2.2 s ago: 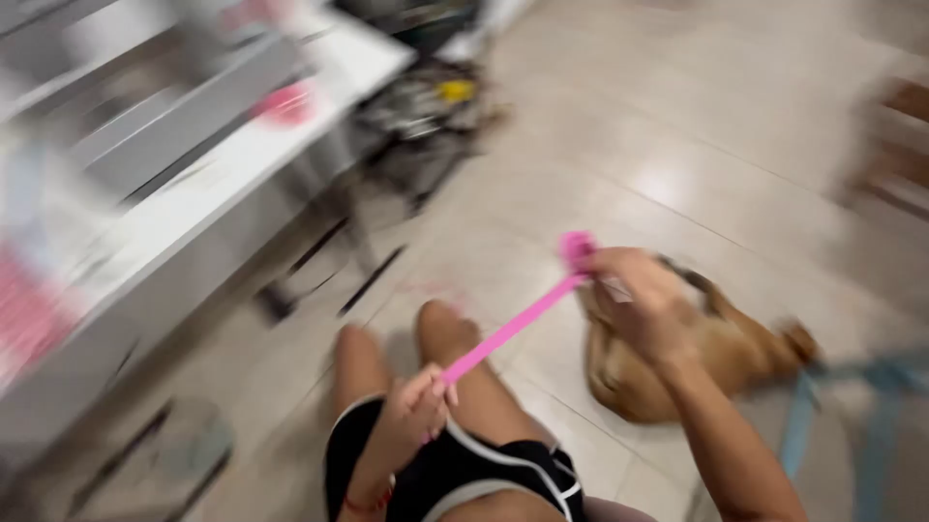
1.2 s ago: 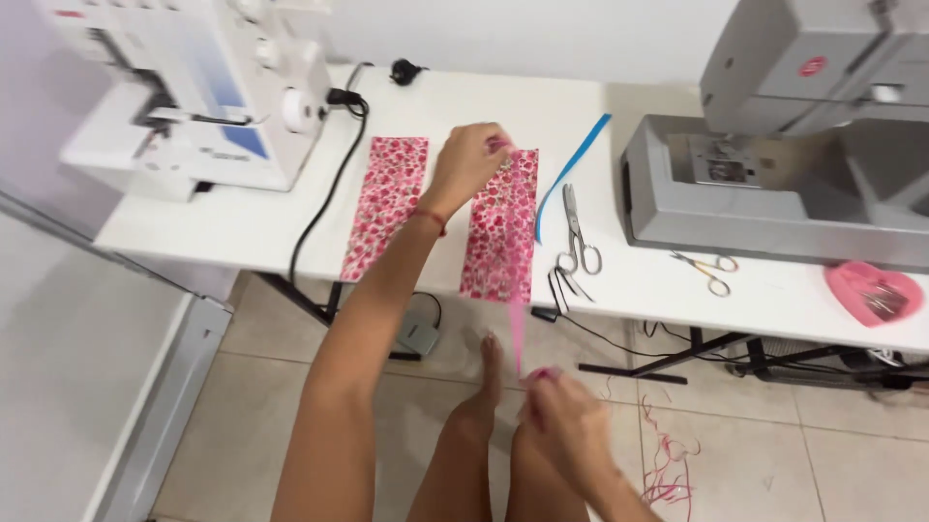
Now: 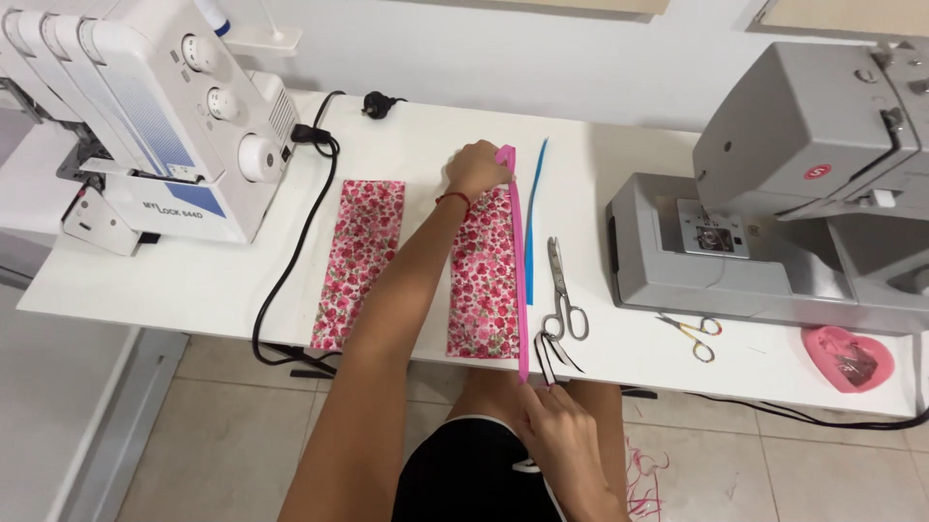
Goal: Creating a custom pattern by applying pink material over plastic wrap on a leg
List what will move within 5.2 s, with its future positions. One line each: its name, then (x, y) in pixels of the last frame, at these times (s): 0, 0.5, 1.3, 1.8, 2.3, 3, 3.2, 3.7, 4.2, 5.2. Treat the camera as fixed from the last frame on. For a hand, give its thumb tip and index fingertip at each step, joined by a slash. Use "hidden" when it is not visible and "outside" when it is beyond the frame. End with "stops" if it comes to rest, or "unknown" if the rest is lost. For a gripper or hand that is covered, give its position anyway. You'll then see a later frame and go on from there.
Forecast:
pink ribbon roll: (525, 370) (550, 356) (585, 271) stops
blue ribbon strip: (531, 220) (531, 220) (549, 217) (595, 275) stops
floral fabric panel with pink backing: (485, 276) (485, 276) (485, 276) (485, 276) (485, 276) (479, 287) (479, 269) (530, 351) (664, 516) (588, 511)
left hand: (513, 180)/(490, 171) (504, 150)/(509, 150) (546, 200)/(581, 188) (623, 420)/(631, 428) (633, 442)/(649, 441) (492, 375)/(495, 366) (439, 347)/(441, 330) (363, 425)/(380, 401) outside/(542, 520) (615, 430)/(611, 425)
right hand: (536, 411)/(521, 391) (558, 373)/(556, 362) (603, 322)/(612, 295) unknown

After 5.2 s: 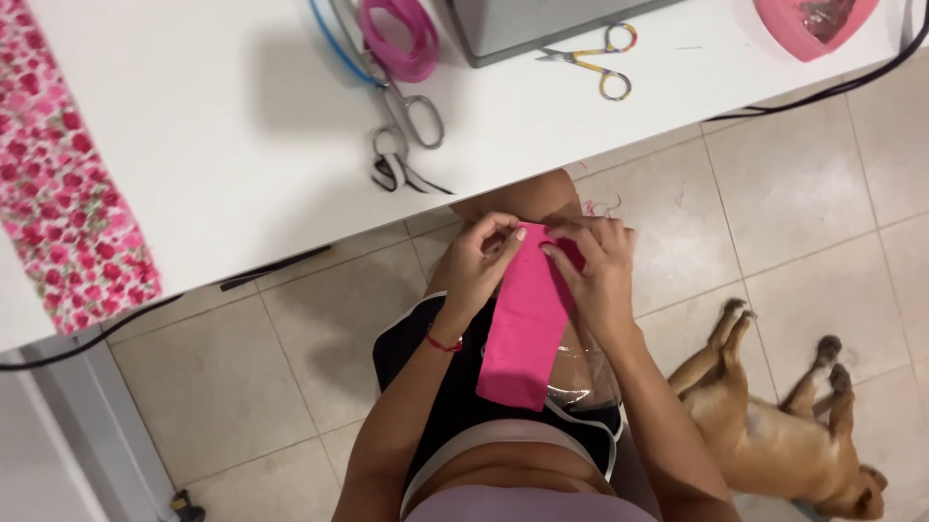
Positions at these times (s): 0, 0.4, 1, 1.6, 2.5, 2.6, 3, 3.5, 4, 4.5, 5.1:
floral fabric panel with pink backing: (528, 315) (531, 308) (535, 313) (530, 290) (523, 265) (523, 268) (525, 269) (528, 262) (529, 263) (512, 273) (505, 282)
clear plastic sheet: (584, 365) (586, 363) (586, 387) (577, 375) hidden hidden hidden hidden (582, 330) (573, 341) (582, 328)
bunch of sewing pins: hidden (550, 237) (540, 264) (525, 273) (506, 282) (506, 288) (535, 270) (501, 300) (482, 335) (562, 231) (704, 45)
left hand: (526, 235)/(522, 228) (522, 226)/(518, 221) (527, 255)/(526, 252) (510, 265)/(504, 262) (496, 282)/(490, 280) (499, 281)/(495, 281) (514, 255)/(513, 260) (492, 289)/(491, 293) (473, 320)/(467, 308) (458, 333)/(449, 321) (572, 288)/(538, 237)
right hand: (541, 248)/(550, 233) (547, 242)/(552, 237) (535, 267)/(540, 260) (524, 276)/(529, 272) (514, 290)/(514, 288) (508, 292)/(508, 292) (537, 274)/(539, 272) (499, 303)/(506, 301) (480, 332)/(487, 331) (565, 278)/(572, 269) (716, 49)/(728, 37)

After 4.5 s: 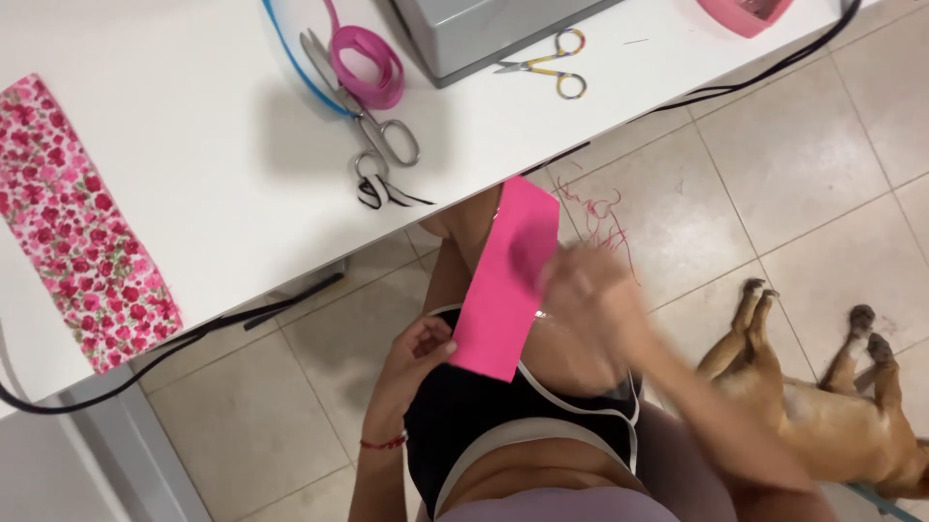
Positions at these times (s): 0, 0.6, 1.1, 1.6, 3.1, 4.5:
floral fabric panel with pink backing: (507, 278) (497, 287) (503, 301) (467, 295) (472, 304) (475, 305)
clear plastic sheet: (573, 336) (577, 322) (564, 303) (542, 294) stops
small yellow-handled scissors: (549, 65) (549, 65) (529, 76) (540, 138) (484, 264) (482, 271)
bunch of sewing pins: (542, 230) (643, 42) stops
left hand: (460, 342)/(452, 331) (563, 285)/(522, 240) (519, 240)/(497, 219) (459, 242)/(453, 221) (451, 233)/(453, 234) (448, 238)/(451, 240)
right hand: (549, 275)/(555, 265) (655, 44)/(661, 31) (554, 58)/(561, 70) (557, 161)/(551, 137) (482, 275)/(475, 282) (473, 286)/(470, 287)

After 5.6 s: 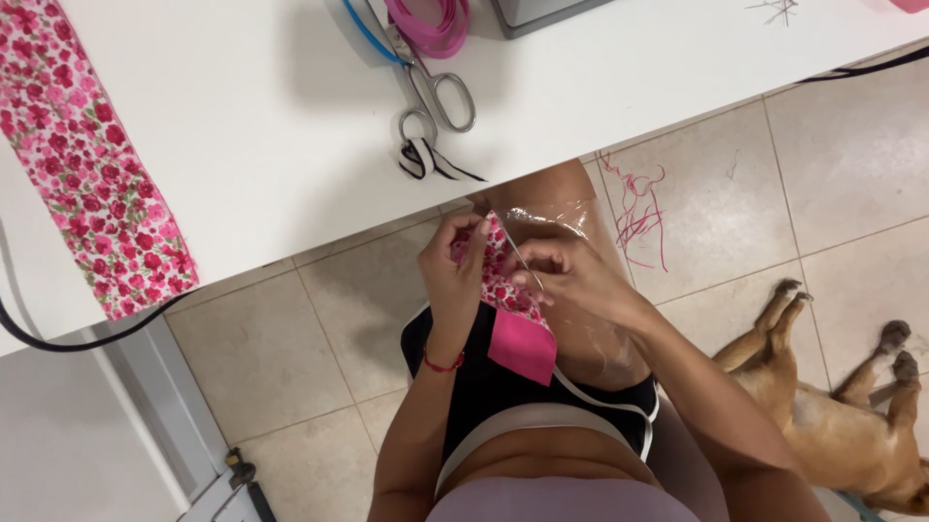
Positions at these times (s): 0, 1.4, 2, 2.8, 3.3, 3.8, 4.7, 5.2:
floral fabric panel with pink backing: (512, 297) (538, 309) (554, 278) (559, 270) (559, 267) (558, 263) (562, 267) (562, 270)
clear plastic sheet: (586, 290) (491, 396) (518, 365) (518, 331) stops
small yellow-handled scissors: (524, 261) (664, 315) (674, 287) (654, 335) (652, 330) (646, 332) (643, 334) (668, 298)
left hand: (484, 223)/(488, 227) (644, 334)/(636, 330) (625, 290)/(622, 293) (638, 287)/(638, 286) (636, 296)/(639, 294) (634, 299)/(635, 295) stops
right hand: (517, 280)/(513, 273) (634, 311)/(648, 297) (630, 293)/(648, 280) (642, 355)/(632, 356) (635, 348)/(636, 355) (628, 349)/(630, 354) (624, 348)/(627, 355) (634, 300)/(640, 284)

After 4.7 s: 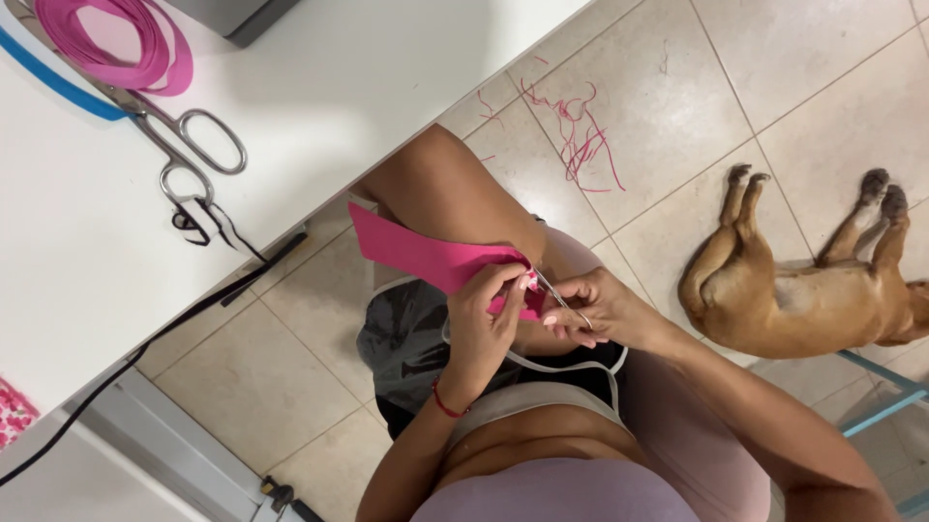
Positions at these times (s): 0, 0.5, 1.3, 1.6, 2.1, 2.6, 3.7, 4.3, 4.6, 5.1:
small yellow-handled scissors: (560, 300) (563, 264) (575, 283) (592, 263) (566, 289) (563, 287) (562, 265) (559, 285) (603, 264) (563, 301)
left hand: (529, 274)/(530, 269) (523, 277)/(525, 270) (521, 276)/(517, 276) (518, 270)/(517, 266) (521, 264)/(520, 251) (527, 272)/(527, 261) (506, 280)/(510, 281) (516, 278)/(510, 271) (519, 268)/(515, 263) (527, 274)/(520, 269)
right hand: (543, 321)/(549, 326) (528, 277)/(533, 256) (538, 281)/(543, 273) (556, 266)/(563, 253) (546, 319)/(562, 327) (540, 307)/(563, 323) (533, 274)/(532, 261) (530, 283)/(535, 275) (551, 285)/(563, 267) (541, 330)/(557, 335)

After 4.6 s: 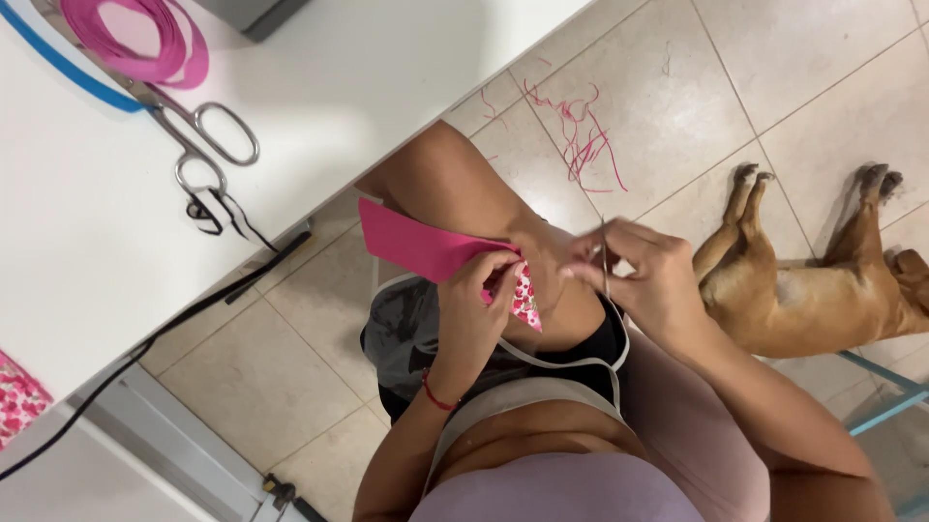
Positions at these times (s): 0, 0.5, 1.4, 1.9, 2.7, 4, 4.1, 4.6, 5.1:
floral fabric panel with pink backing: (449, 255) (450, 254) (447, 254) (444, 253) (440, 257) (449, 275) (449, 277) (446, 256) (455, 259)
clear plastic sheet: (409, 328) (412, 327) (410, 328) (408, 325) (412, 338) (512, 332) (517, 330) (526, 320) (512, 342)
small yellow-handled scissors: (605, 258) (565, 296) (561, 291) (552, 290) (538, 284) (573, 258) (580, 252) (582, 251) (548, 296)
left hand: (522, 263)/(518, 258) (530, 269)/(523, 264) (523, 270)/(523, 267) (515, 272)/(518, 272) (497, 280)/(505, 291) (443, 279)/(454, 292) (435, 278)/(447, 297) (496, 253)/(490, 251) (502, 255)/(500, 250)
right hand: (554, 279)/(566, 262) (543, 325)/(560, 330) (539, 321)/(555, 326) (531, 320)/(550, 326) (519, 308)/(537, 322) (533, 272)/(538, 260) (543, 266)/(546, 257) (546, 264)/(545, 246) (525, 327)/(548, 333)

